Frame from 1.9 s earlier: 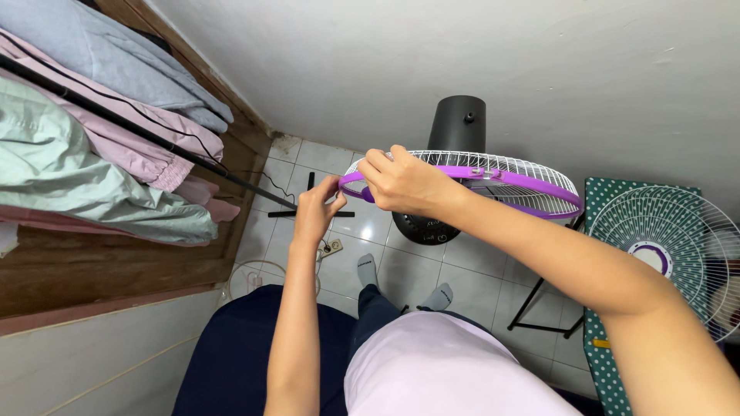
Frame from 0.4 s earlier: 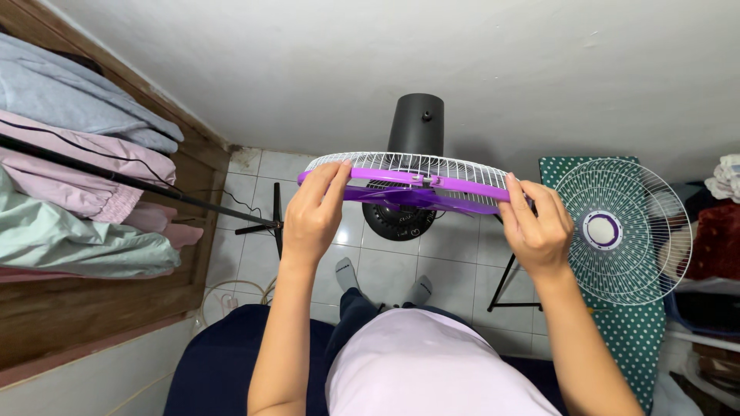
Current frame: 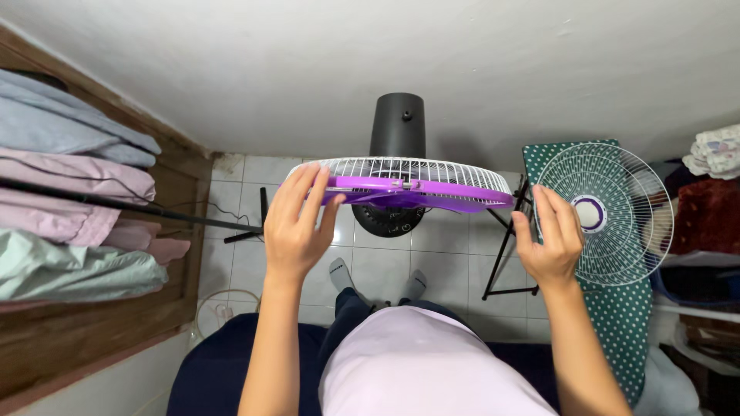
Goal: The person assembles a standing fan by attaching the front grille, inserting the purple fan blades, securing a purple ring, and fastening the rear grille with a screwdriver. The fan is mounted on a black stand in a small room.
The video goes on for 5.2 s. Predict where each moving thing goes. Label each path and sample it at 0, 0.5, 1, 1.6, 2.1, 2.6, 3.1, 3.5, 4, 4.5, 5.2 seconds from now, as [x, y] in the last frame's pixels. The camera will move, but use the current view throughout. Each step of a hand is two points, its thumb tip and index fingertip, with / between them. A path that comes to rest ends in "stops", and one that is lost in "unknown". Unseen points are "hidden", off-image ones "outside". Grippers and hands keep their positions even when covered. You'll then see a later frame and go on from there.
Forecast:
white wire front fan grille: [593, 214] [593, 214] [593, 214] [627, 201] [679, 260] [657, 245] [720, 287] [624, 241] [594, 246] [521, 232] [394, 278]
yellow-handled screwdriver: [578, 292] [578, 292] [578, 292] [578, 292] [578, 292] [578, 292] [578, 292] [578, 292] [613, 285] [733, 281] [520, 316]
left hand: [335, 193]/[324, 172] [452, 263]/[446, 268] [556, 258]/[562, 237] [558, 250]/[555, 235] [578, 236]/[556, 209] [632, 235]/[608, 193] [732, 261]/[688, 270] [574, 237]/[570, 265] [524, 247]/[524, 281] [394, 258]/[413, 274] [244, 293]/[279, 303]
right hand: [517, 209]/[536, 189] [540, 241]/[543, 237] [565, 269]/[580, 254] [617, 242]/[614, 239] outside outside outside [607, 277]/[617, 270] [625, 272]/[630, 271] [689, 271]/[701, 243] [488, 289]/[498, 291]

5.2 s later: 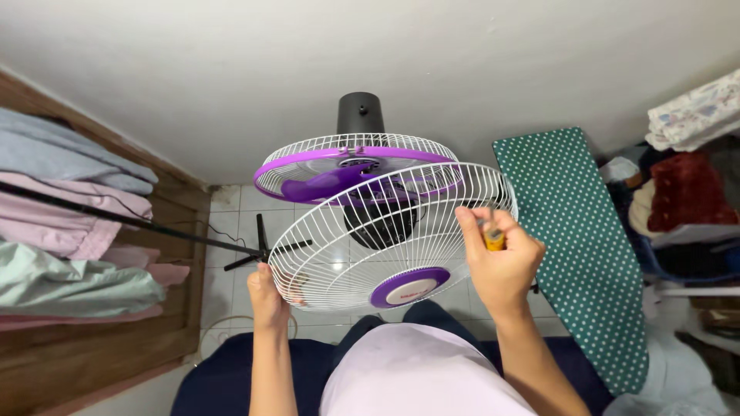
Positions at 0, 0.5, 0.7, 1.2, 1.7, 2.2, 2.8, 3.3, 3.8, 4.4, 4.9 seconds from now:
white wire front fan grille: [391, 240] [376, 249] [361, 240] [344, 230] [367, 244] [383, 250] [384, 243] [384, 239] [383, 236] stops
yellow-handled screwdriver: [493, 233] [447, 245] [428, 242] [387, 258] [408, 279] [432, 316] [432, 307] [432, 300] [432, 295] [431, 294] [429, 290]
left hand: [260, 265]/[291, 276] [262, 274]/[292, 286] [252, 252]/[279, 263] [255, 217]/[267, 225] [293, 237]/[316, 236] [323, 219]/[345, 216] [323, 213]/[342, 208] [323, 211]/[342, 207] [323, 208]/[341, 207] stops
right hand: [462, 213]/[472, 216] [424, 227]/[434, 225] [401, 228]/[412, 227] [356, 238]/[365, 239] [379, 249]/[385, 249] [407, 276]/[413, 277] [409, 266]/[415, 268] [409, 259]/[414, 259] [411, 254]/[415, 254] [409, 252]/[413, 253] [407, 248]/[411, 249]

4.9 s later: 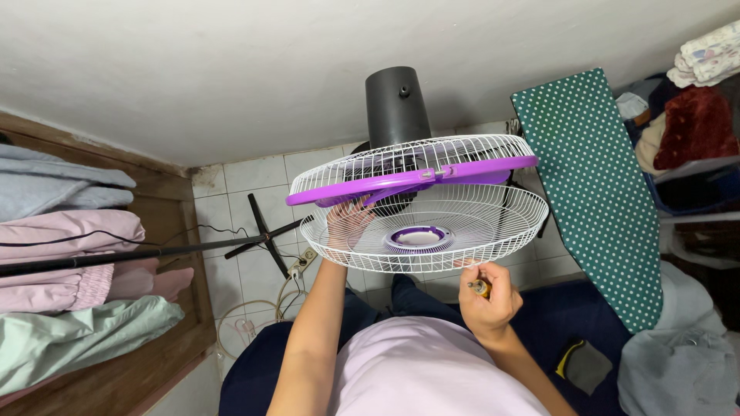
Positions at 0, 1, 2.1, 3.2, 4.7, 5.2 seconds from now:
white wire front fan grille: [422, 231] [417, 210] [404, 205] stops
yellow-handled screwdriver: [480, 285] [471, 242] [463, 238] [468, 232] [482, 220] [480, 219]
left hand: [341, 198]/[357, 193] [336, 196]/[353, 189] [324, 196]/[340, 188] [319, 196]/[335, 186] [275, 221]/[270, 206] [286, 224]/[289, 210]
right hand: [472, 262]/[480, 264] [460, 221]/[471, 223] [447, 220]/[462, 221] [454, 213]/[467, 216] [467, 201]/[473, 206] [467, 200]/[473, 204]

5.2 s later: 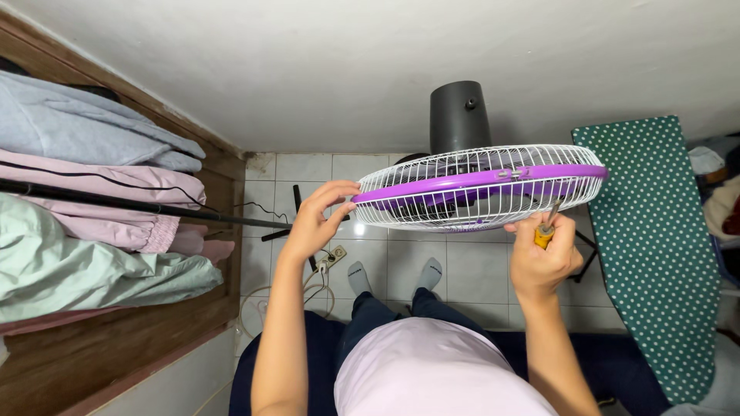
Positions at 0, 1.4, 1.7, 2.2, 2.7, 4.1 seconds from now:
white wire front fan grille: [476, 205] [478, 205] [479, 204] [475, 226] [535, 272] [677, 233]
yellow-handled screwdriver: [545, 231] [551, 227] [551, 229] [521, 267] [595, 325] [629, 273]
left hand: [355, 204]/[359, 192] [361, 204]/[363, 190] [357, 202]/[359, 186] [428, 258]/[416, 226] [503, 273]/[491, 281] [640, 239]/[625, 258]
right hand: [534, 211]/[539, 216] [542, 207]/[547, 213] [542, 207]/[547, 213] [518, 243]/[524, 255] [611, 305]/[601, 303] [671, 255]/[704, 246]

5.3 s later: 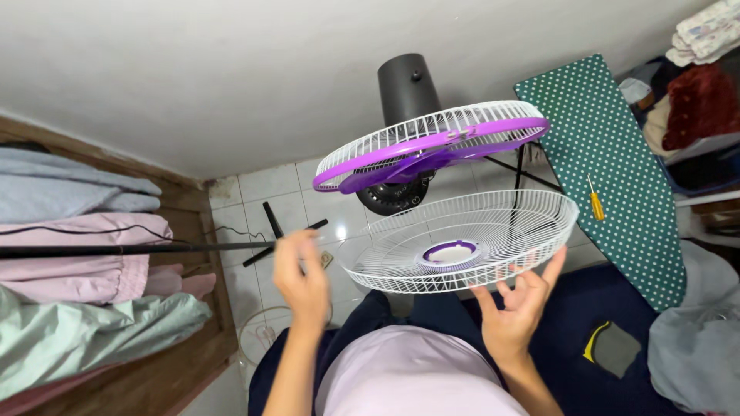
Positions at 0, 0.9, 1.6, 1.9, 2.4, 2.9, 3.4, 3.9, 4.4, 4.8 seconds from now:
white wire front fan grille: [457, 244] [467, 219] [460, 215] [461, 213] [462, 210] [462, 207] [453, 191] [451, 184] stops
standing fan with purple rim: [425, 141] [425, 141] [442, 148] [444, 146] [446, 143] [449, 144] [442, 152] [438, 151] [444, 135] [443, 136]
left hand: [307, 246]/[313, 243] [372, 195]/[386, 185] [370, 191]/[390, 178] [372, 188]/[391, 178] [374, 185]/[392, 177] [378, 185]/[394, 177] [369, 193]/[390, 179] stops
right hand: [471, 284]/[512, 266] [504, 251]/[548, 229] [491, 238]/[528, 219] [491, 236]/[529, 217] [491, 235]/[530, 216] [492, 231]/[532, 211] [478, 198]/[517, 175] [490, 182]/[526, 170] [493, 167]/[536, 101] [482, 159]/[486, 106]

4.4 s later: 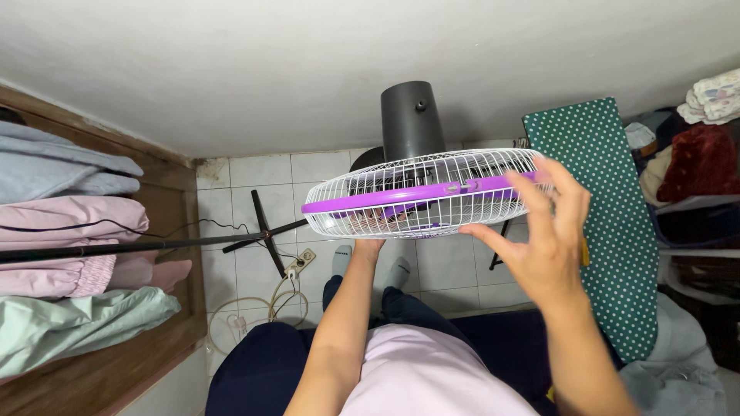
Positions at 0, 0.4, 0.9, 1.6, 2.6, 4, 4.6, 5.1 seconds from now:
right hand: [461, 227]/[513, 172] [452, 217]/[462, 166] [458, 199]/[468, 181] [459, 187]/[450, 171] [453, 190]/[455, 176] [503, 184]/[500, 163] [498, 188]/[498, 182] [498, 197]/[491, 179]

